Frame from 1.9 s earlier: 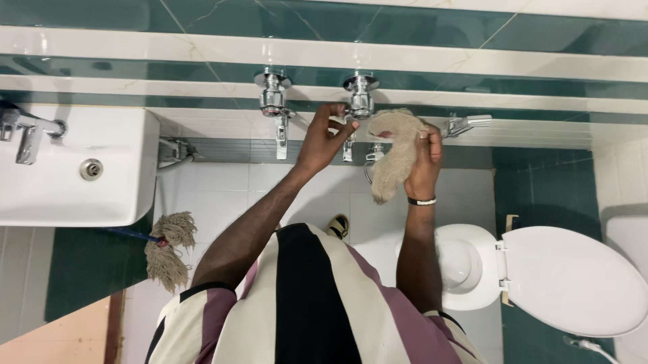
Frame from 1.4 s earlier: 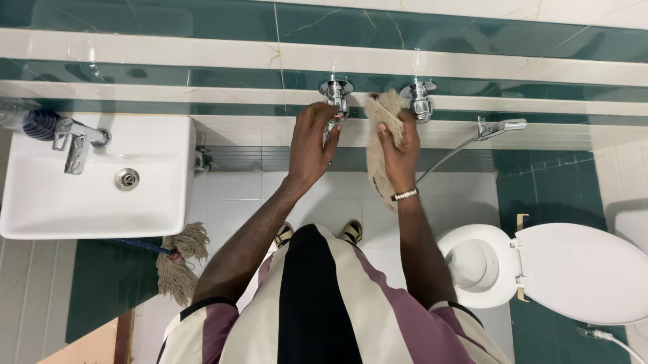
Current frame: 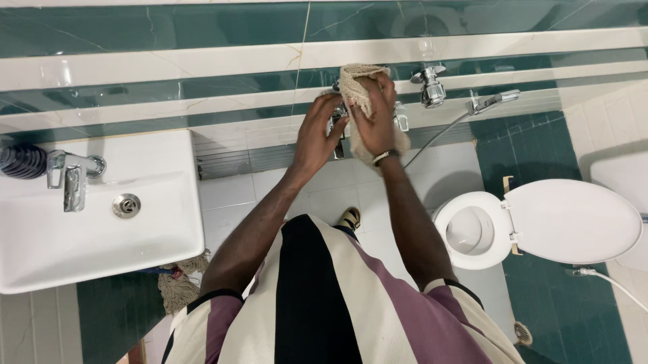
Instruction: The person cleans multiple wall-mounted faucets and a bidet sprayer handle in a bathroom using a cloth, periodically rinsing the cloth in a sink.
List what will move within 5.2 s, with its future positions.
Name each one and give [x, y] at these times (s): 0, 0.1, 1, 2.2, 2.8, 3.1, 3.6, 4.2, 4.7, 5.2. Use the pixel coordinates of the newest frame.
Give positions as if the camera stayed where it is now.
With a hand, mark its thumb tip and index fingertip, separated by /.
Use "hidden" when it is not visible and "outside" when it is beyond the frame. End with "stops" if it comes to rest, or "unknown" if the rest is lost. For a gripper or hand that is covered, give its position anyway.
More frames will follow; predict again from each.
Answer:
beige woven cloth with red stripe: [357, 93] [357, 108] [344, 124] [322, 167] [410, 154] [410, 92] [385, 137] [359, 148] [380, 153] [375, 169]
left hand: [349, 118]/[344, 96] [326, 138]/[323, 120] [242, 272]/[242, 272] [241, 269]/[241, 270] [246, 263]/[247, 262] [251, 264]/[252, 265] [250, 259]/[249, 256] [257, 274]/[258, 276] [255, 271]/[256, 273] [250, 263]/[250, 264]
right hand: [356, 98]/[362, 82] [357, 102]/[364, 82] [351, 126]/[360, 101] [324, 151]/[329, 125] [430, 137]/[440, 119] [399, 101]/[423, 75] [394, 123]/[421, 110] [361, 131]/[378, 112] [374, 122]/[380, 118] [376, 141]/[386, 136]

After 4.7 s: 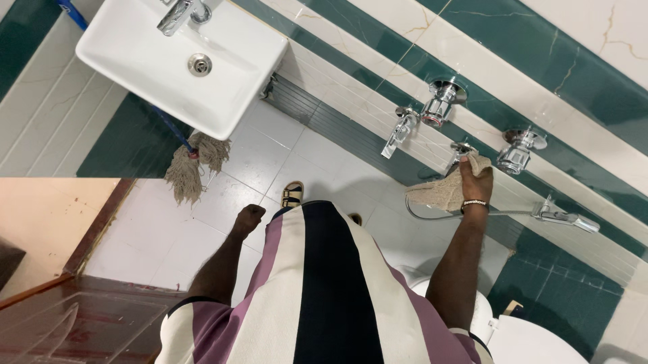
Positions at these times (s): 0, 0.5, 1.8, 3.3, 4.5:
beige woven cloth with red stripe: [446, 190] [432, 200] [393, 155] [445, 184] [422, 234]
left hand: [268, 208]/[266, 209] [269, 198]/[267, 198] [262, 192]/[261, 192] [277, 187]/[275, 187] [267, 187]/[267, 188]
right hand: [463, 160]/[469, 161] [455, 177]/[464, 179] [393, 167]/[411, 140] [431, 195]/[462, 176] [466, 213]/[458, 210]

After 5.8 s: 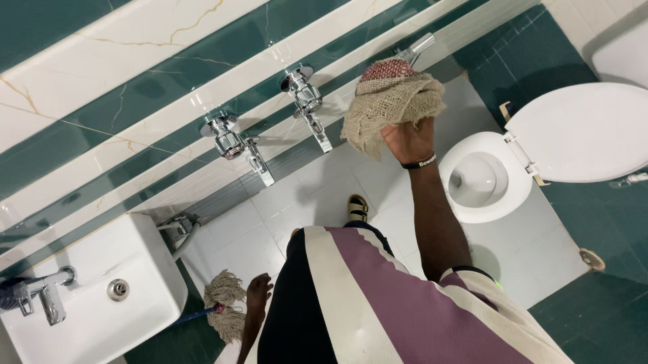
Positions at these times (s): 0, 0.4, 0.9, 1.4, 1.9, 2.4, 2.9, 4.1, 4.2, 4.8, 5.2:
beige woven cloth with red stripe: [391, 103] [342, 122] [319, 149] [317, 156] [318, 178] [314, 183] [347, 173] [430, 183] [441, 184] [440, 183] [429, 183]
left hand: [269, 264]/[270, 262] [343, 168]/[313, 121] [299, 149]/[302, 129] [295, 169]/[302, 158] [319, 162]/[324, 156] [312, 157]/[317, 152] [296, 173]/[289, 168] [271, 186]/[282, 193] [268, 185]/[279, 187] [338, 235]/[306, 190] [331, 191]/[326, 186]
right hand: [434, 106]/[399, 84] [338, 140]/[342, 95] [352, 123]/[345, 126] [340, 130]/[338, 135] [360, 139]/[360, 132] [327, 193]/[325, 180] [433, 136]/[422, 134] outside/[644, 145] outside/[646, 154] [591, 109]/[581, 110] [528, 154]/[556, 130]

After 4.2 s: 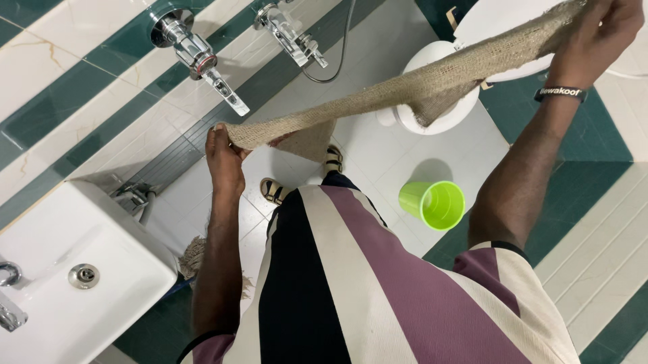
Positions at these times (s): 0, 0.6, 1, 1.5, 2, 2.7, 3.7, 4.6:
beige woven cloth with red stripe: [405, 89] [403, 89] [392, 91] [381, 89] [394, 63] [439, 2] outside outside
left hand: [219, 125]/[233, 128] [306, 163]/[263, 123] [288, 112]/[282, 108] [243, 92]/[234, 94] [366, 19]/[369, 11] outside outside outside
right hand: outside/[601, 19] outside [488, 46]/[514, 13] [515, 16]/[516, 24] outside/[405, 13] [390, 94]/[372, 87] outside outside

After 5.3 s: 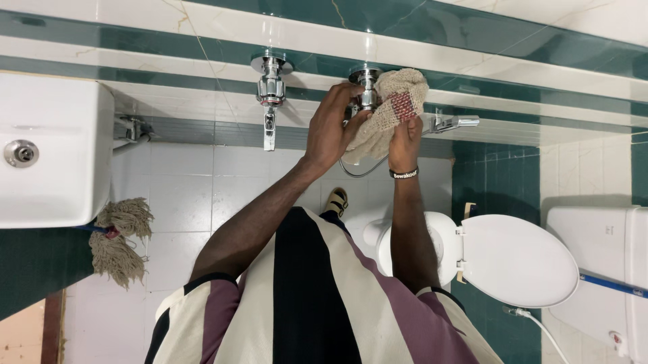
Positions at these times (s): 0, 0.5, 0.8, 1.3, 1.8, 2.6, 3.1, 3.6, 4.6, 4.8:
beige woven cloth with red stripe: [391, 109] [371, 127] [361, 145] [363, 158] [334, 155] [318, 100] [311, 97] [325, 121] [340, 105] [339, 102]
left hand: [369, 114]/[361, 90] [344, 167]/[342, 158] [320, 141]/[323, 150] [308, 136]/[322, 141] [303, 161]/[316, 156] [328, 121]/[325, 121] [320, 102]/[322, 110] [327, 87]/[334, 100] [333, 110]/[323, 117] [330, 114]/[330, 114]
right hand: [401, 111]/[390, 112] [357, 147]/[361, 129] [354, 161]/[362, 142] [387, 162]/[425, 152] [371, 167]/[381, 148] [328, 152]/[330, 134] [326, 160]/[324, 151] [336, 158]/[334, 146] [376, 112]/[384, 85] [362, 106]/[373, 81]

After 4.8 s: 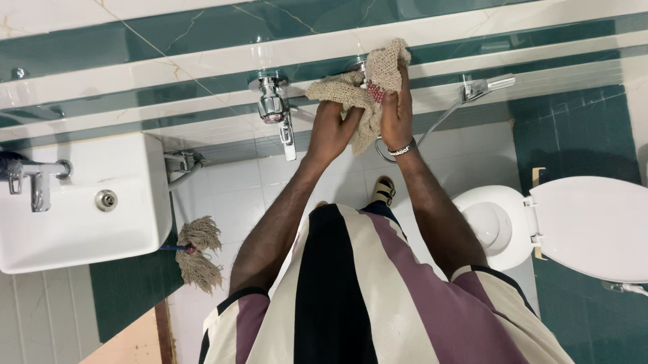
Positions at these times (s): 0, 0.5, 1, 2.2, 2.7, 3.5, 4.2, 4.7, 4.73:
beige woven cloth with red stripe: [367, 93] [361, 88] [346, 98] [365, 144] [358, 142] [351, 127] [355, 128] [351, 157] [348, 156]
left hand: [360, 107]/[359, 107] [362, 106]/[359, 104] [351, 112]/[352, 124] [354, 152]/[356, 164] [361, 118]/[359, 131] [356, 134]/[359, 141] [354, 129]/[365, 128] [336, 160]/[343, 164] [332, 161]/[339, 163]
right hand: [391, 92]/[399, 61] [387, 86]/[388, 64] [371, 107]/[372, 92] [395, 145]/[388, 130] [377, 107]/[380, 93] [369, 132]/[371, 121] [364, 140]/[366, 124] [374, 146]/[373, 135] [373, 143]/[370, 133]

